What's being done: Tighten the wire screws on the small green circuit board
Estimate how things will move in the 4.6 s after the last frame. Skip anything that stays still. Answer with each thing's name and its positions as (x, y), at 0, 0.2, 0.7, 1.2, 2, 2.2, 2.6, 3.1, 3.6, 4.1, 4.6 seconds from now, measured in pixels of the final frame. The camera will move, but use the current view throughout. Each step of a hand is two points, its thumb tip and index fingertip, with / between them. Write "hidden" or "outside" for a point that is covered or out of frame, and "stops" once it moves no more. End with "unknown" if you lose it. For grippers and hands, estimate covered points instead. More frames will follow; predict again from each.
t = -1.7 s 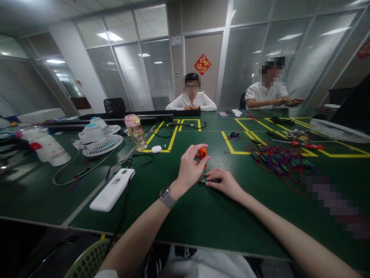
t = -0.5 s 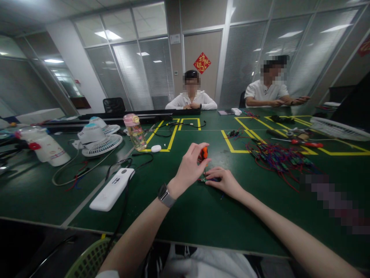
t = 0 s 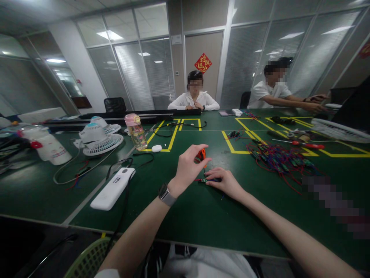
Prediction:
left hand: (210, 159)/(209, 148) (209, 157)/(212, 142) (210, 156)/(211, 145) (205, 153)/(209, 141) (211, 157)/(213, 143) (207, 158)/(213, 141) (209, 155)/(213, 145) (212, 156)/(212, 148) (211, 155)/(209, 148) (211, 155)/(211, 146) (209, 153)/(212, 144)

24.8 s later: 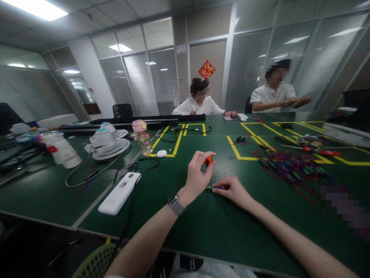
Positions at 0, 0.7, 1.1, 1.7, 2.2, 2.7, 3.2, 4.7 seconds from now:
left hand: (214, 162)/(216, 155) (211, 161)/(214, 147) (212, 161)/(215, 146) (212, 160)/(216, 147) (213, 159)/(215, 149) (217, 162)/(217, 152) (220, 165)/(217, 152) (213, 161)/(216, 150)

